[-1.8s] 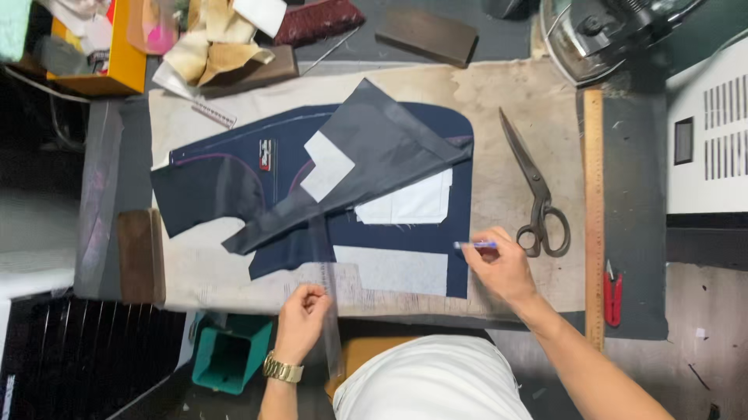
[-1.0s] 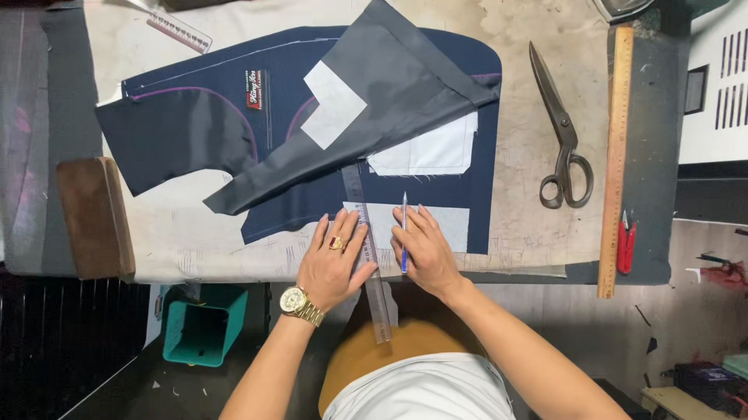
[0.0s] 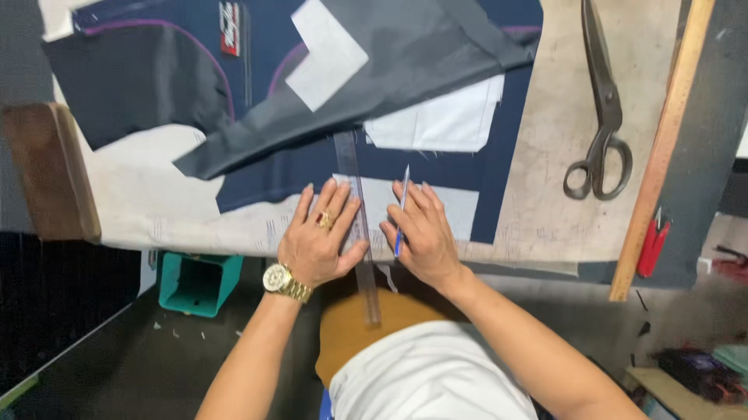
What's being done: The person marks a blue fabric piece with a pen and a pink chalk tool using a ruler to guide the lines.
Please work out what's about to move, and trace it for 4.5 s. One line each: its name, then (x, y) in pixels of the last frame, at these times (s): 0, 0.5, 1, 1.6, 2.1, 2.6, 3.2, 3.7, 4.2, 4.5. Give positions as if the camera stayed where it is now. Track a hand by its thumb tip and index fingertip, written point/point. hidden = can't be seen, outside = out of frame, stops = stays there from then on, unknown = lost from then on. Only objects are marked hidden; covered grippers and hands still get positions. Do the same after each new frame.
blue ballpoint pen: (402, 212) (392, 205) (401, 213) (430, 218) (434, 210) (428, 215) (423, 219) (416, 219) (396, 209) (387, 220)
right hand: (379, 223)/(387, 206) (367, 218)/(375, 200) (384, 223)/(382, 210) (405, 213)/(406, 214) (411, 205)/(409, 207) (404, 214)/(405, 206) (403, 213)/(403, 207) (395, 216)/(395, 213) (380, 207)/(370, 201) (372, 216)/(365, 210)

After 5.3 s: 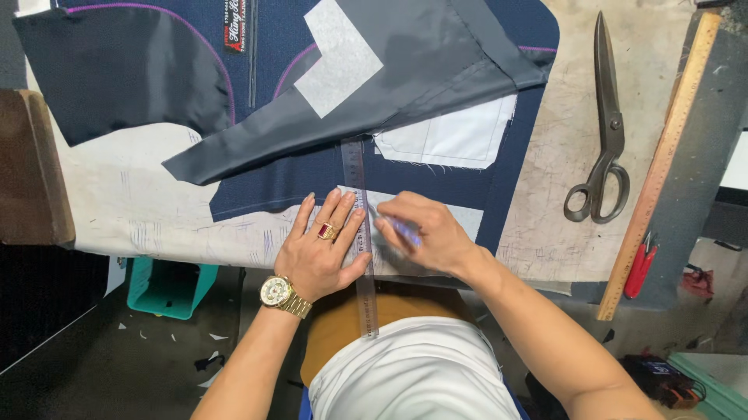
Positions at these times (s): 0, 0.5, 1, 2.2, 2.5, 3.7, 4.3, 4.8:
long clear plastic ruler: (361, 239) (362, 239) (320, 246) (265, 237) stops
blue ballpoint pen: (396, 228) (404, 261) (435, 318) (425, 249) (425, 246) (420, 242) stops
left hand: (369, 252)/(365, 210) (371, 250)/(366, 210) (333, 239)/(308, 226) (314, 235)/(321, 216) stops
right hand: (379, 223)/(368, 214) (386, 258)/(379, 251) (421, 312)/(413, 295) (405, 230)/(407, 231) (407, 230)/(403, 233) (403, 228)/(398, 234) stops

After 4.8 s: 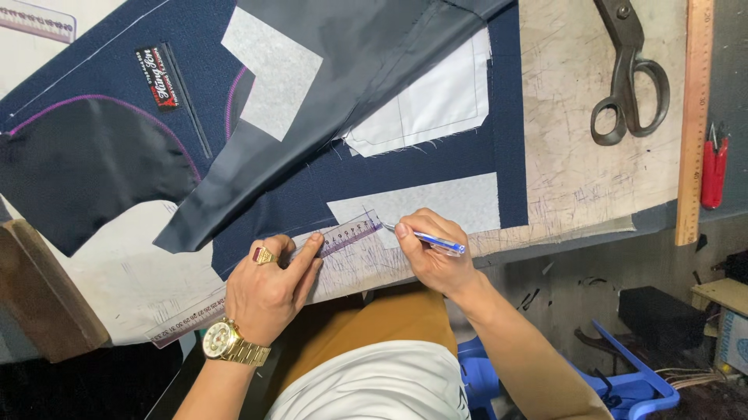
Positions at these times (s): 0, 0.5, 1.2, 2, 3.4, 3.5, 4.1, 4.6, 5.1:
long clear plastic ruler: (269, 280) (280, 280) (391, 268) (385, 258) stops
blue ballpoint pen: (423, 237) (454, 251) (424, 256) stops
left hand: (315, 258)/(317, 240) (296, 253)/(295, 243) (396, 267)/(375, 229) (391, 258)/(365, 218) stops
right hand: (401, 222)/(398, 234) (431, 241)/(419, 236) (396, 270)/(403, 247) (395, 261)/(399, 243) stops

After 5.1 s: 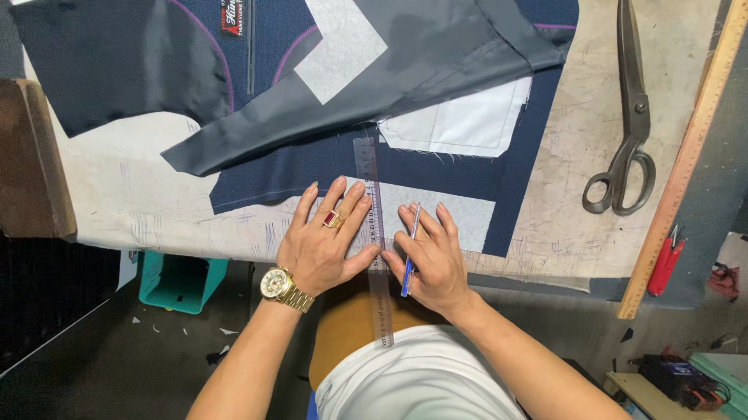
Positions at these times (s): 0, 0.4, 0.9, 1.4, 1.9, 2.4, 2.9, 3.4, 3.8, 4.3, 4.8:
long clear plastic ruler: (375, 241) (374, 242) (373, 244) (373, 244) (375, 243) (345, 255) (324, 287) (350, 276) stops
blue ballpoint pen: (411, 250) (413, 251) (420, 206) (414, 262) (414, 273) (463, 169) (473, 192) (442, 195) stops
left hand: (380, 243)/(371, 197) (380, 244)/(369, 198) (377, 245)/(369, 198) (377, 245)/(368, 198) (378, 244)/(370, 197) (359, 240)/(350, 213) (332, 278)/(304, 256) (362, 256)/(341, 238) stops
right hand: (382, 249)/(393, 235) (392, 246)/(393, 235) (401, 203)/(392, 195) (396, 260)/(389, 255) (397, 272)/(384, 261) (435, 163)/(437, 149) (448, 193)/(441, 190) (417, 199)/(417, 204) (421, 196)/(421, 204) stops

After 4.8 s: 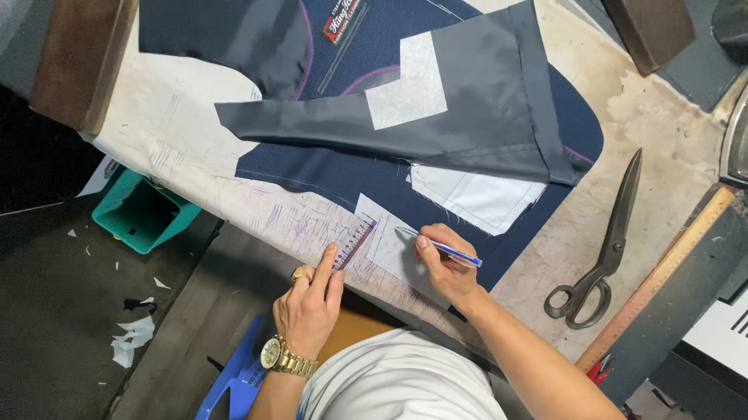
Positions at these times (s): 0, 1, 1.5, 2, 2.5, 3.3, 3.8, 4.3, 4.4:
long clear plastic ruler: (324, 282) (156, 218) (152, 208) (175, 211) (160, 195) (167, 48) (94, 46) (101, 45) (103, 40)
blue ballpoint pen: (439, 245) (447, 272) (399, 275) (342, 269) (332, 292) (207, 222) (205, 237) (171, 205) (177, 215)
left hand: (340, 270)/(332, 247) (178, 208)/(157, 176) (201, 192)/(203, 156) (187, 221)/(181, 185) (183, 205)/(176, 161) (213, 69)/(203, 55) (168, 37)/(167, 34) (167, 44)/(170, 39) (169, 44)/(172, 41)
right hand: (420, 240)/(415, 245) (437, 260)/(432, 248) (390, 261)/(399, 255) (336, 251)/(340, 244) (325, 272)/(329, 256) (199, 199)/(208, 190) (192, 211)/(199, 202) (159, 193)/(164, 181) (173, 199)/(174, 192)

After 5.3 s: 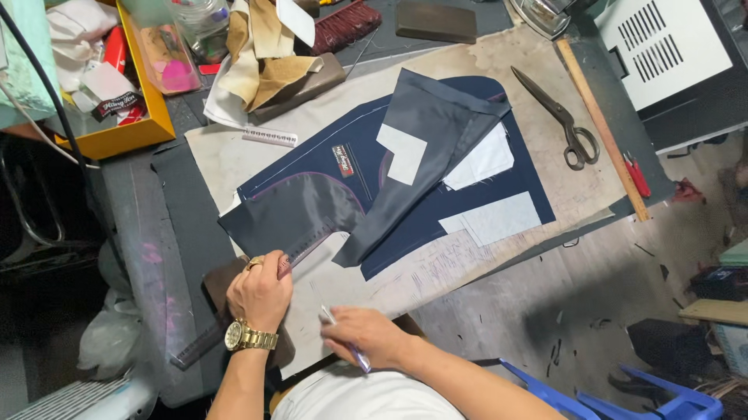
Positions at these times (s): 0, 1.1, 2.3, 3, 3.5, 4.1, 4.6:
long clear plastic ruler: (252, 297) (301, 290) (385, 286) (386, 283) (367, 289) (381, 283) (390, 286)
blue ballpoint pen: (346, 339) (485, 299) (564, 201) (563, 198) (574, 207) (565, 197) (562, 199)
left hand: (281, 259)/(281, 255) (336, 265)/(318, 253) (386, 270)/(384, 272) (394, 269)/(389, 268) (366, 273)/(363, 278) (378, 268)/(379, 272) (393, 270)/(389, 272)
right hand: (326, 341)/(327, 338) (466, 285)/(462, 290) (548, 200)/(551, 187) (555, 196)/(551, 188) (565, 206)/(556, 195) (554, 195)/(551, 186) (554, 196)/(550, 187)

